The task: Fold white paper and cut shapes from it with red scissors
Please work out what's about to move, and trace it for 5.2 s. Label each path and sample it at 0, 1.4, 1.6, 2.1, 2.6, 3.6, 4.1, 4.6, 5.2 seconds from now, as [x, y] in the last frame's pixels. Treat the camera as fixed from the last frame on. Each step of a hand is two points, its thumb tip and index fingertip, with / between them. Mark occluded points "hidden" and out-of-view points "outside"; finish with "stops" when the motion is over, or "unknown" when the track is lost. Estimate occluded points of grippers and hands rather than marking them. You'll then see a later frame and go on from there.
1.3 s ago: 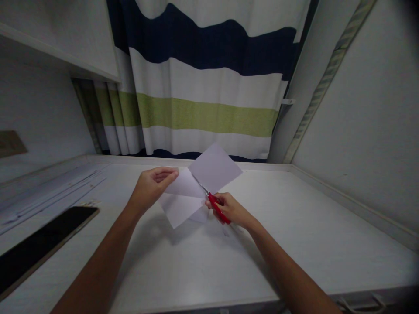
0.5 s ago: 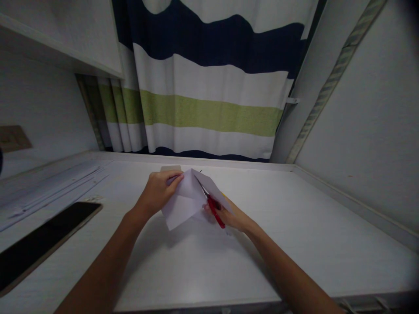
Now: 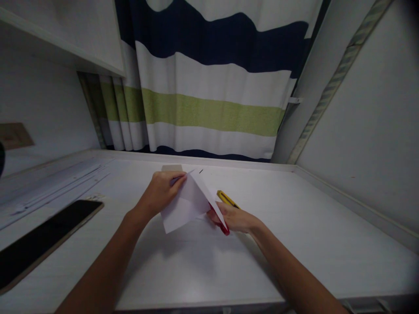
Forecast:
red-handled scissors: [218, 219] [218, 212] [218, 215] [220, 209] [221, 209] [220, 205] [220, 205] [220, 204] [239, 186]
white paper sheet: [185, 202] [184, 203] [186, 207] [194, 208] [195, 206] [195, 208] [194, 209] [193, 210] [209, 231]
left hand: [186, 180]/[190, 179] [183, 183]/[185, 183] [185, 184]/[188, 186] [192, 189]/[198, 189] [194, 189]/[199, 189] [193, 189]/[199, 189] [193, 189]/[198, 189] [193, 189]/[198, 190] [204, 206]/[206, 197]
right hand: [207, 220]/[214, 219] [222, 208]/[214, 228] [222, 209]/[214, 230] [224, 202]/[217, 228] [223, 203]/[217, 225] [219, 201]/[220, 223] [216, 201]/[217, 218] [215, 201]/[216, 218] [236, 177]/[233, 188]

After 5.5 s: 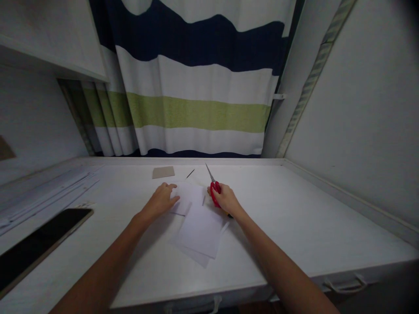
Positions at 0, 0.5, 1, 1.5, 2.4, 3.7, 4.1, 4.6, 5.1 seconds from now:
red-handled scissors: [214, 187] [213, 187] [225, 178] [216, 185] [226, 183] hidden [210, 188] [208, 196] [205, 199]
folded white paper sheet: [187, 197] [188, 197] [198, 184] [197, 183] [196, 173] [178, 167] [178, 166] [178, 163] [178, 170]
left hand: [181, 197]/[179, 189] [184, 196]/[184, 187] [184, 193]/[192, 192] [180, 190]/[190, 190] [185, 186]/[187, 174] [164, 177]/[162, 164] [164, 177]/[160, 164] [164, 175]/[157, 163] [171, 174]/[164, 161]
right hand: [209, 188]/[212, 192] [205, 194]/[208, 192] [220, 172]/[216, 180] [209, 188]/[212, 186] [216, 178]/[218, 184] unknown

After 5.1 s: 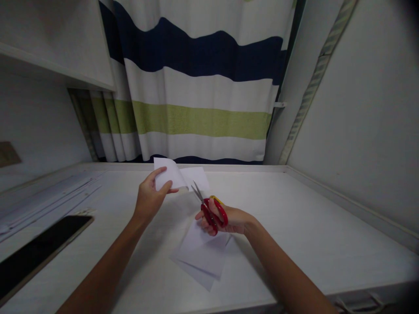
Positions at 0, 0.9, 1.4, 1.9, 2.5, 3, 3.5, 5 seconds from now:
folded white paper sheet: [181, 177] [186, 171] [188, 173] stops
right hand: [208, 199]/[199, 220] [216, 189]/[197, 220] stops

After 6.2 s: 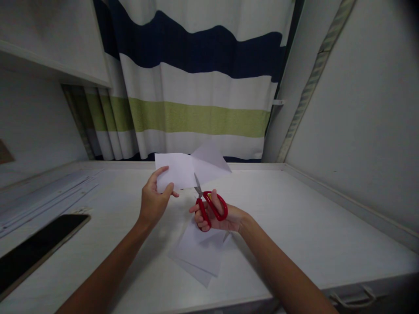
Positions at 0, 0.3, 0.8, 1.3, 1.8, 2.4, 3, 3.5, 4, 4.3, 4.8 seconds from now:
red-handled scissors: [206, 202] [206, 203] [205, 203] [206, 202] [206, 202] [206, 202] [206, 202] [206, 203] [204, 204] [204, 204] [206, 222]
folded white paper sheet: [191, 169] [185, 170] [187, 170] [188, 172] [188, 172] [188, 170] [188, 171] [186, 171] [186, 170] [184, 171] [163, 190]
left hand: [175, 184]/[168, 167] [174, 183]/[167, 167] [175, 182]/[168, 168] [176, 182]/[169, 168] [175, 183]/[168, 168] [174, 184]/[168, 167] [175, 183]/[169, 168] [175, 182]/[168, 167] [175, 182]/[168, 166] [175, 182]/[168, 167] [153, 177]/[150, 157]
right hand: [213, 187]/[195, 213] [211, 189]/[192, 213] [208, 192]/[194, 212] [210, 190]/[194, 212] [210, 191]/[195, 213] [210, 191]/[196, 213] [210, 190]/[192, 212] [209, 191]/[192, 213] [208, 193]/[192, 215] [207, 194]/[194, 217] [226, 219]/[201, 240]

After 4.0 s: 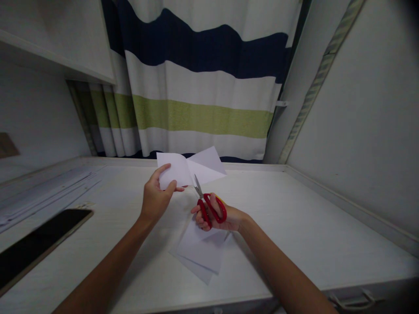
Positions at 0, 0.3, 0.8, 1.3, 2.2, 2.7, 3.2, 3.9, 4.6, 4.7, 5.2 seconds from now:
red-handled scissors: [206, 202] [206, 203] [208, 221] [218, 191] [237, 186] [235, 186] [232, 188] [218, 192] [207, 205] [206, 210] [205, 205]
folded white paper sheet: [189, 168] [187, 170] [166, 188] [172, 204] [211, 178] [199, 178] [196, 181] [184, 179] [174, 171] [174, 170] [186, 175]
left hand: [178, 180]/[171, 164] [178, 180]/[171, 165] [156, 175]/[154, 155] [176, 180]/[176, 162] [178, 177]/[183, 178] [182, 184]/[184, 180] [177, 179]/[179, 177] [167, 175]/[165, 175] [157, 168]/[156, 168] [157, 167]/[156, 167] [167, 171]/[167, 171]
right hand: [210, 192]/[194, 214] [209, 193]/[195, 215] [228, 218]/[203, 238] [202, 197]/[209, 188] [222, 183]/[224, 187] [220, 184]/[223, 186] [218, 187]/[225, 191] [212, 188]/[212, 196] [209, 197]/[199, 218] [207, 199]/[198, 223] [207, 196]/[194, 219]

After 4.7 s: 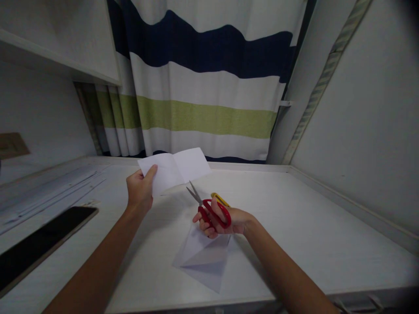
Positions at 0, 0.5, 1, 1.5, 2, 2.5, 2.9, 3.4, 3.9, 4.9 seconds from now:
folded white paper sheet: [176, 169] [188, 174] [186, 175] [188, 173] [188, 174] [187, 175] [186, 175] [187, 174] [188, 173] [191, 171]
left hand: [159, 166]/[159, 167] [169, 171]/[169, 170] [169, 171]/[169, 170] [169, 172]/[170, 171] stops
right hand: [209, 199]/[200, 222] [208, 195]/[195, 219] [213, 191]/[196, 216] [213, 191]/[196, 215] [213, 192]/[197, 215] [215, 193]/[199, 216] [215, 193]/[199, 216] [214, 193]/[200, 216] [214, 192]/[198, 215] [213, 192]/[197, 213]

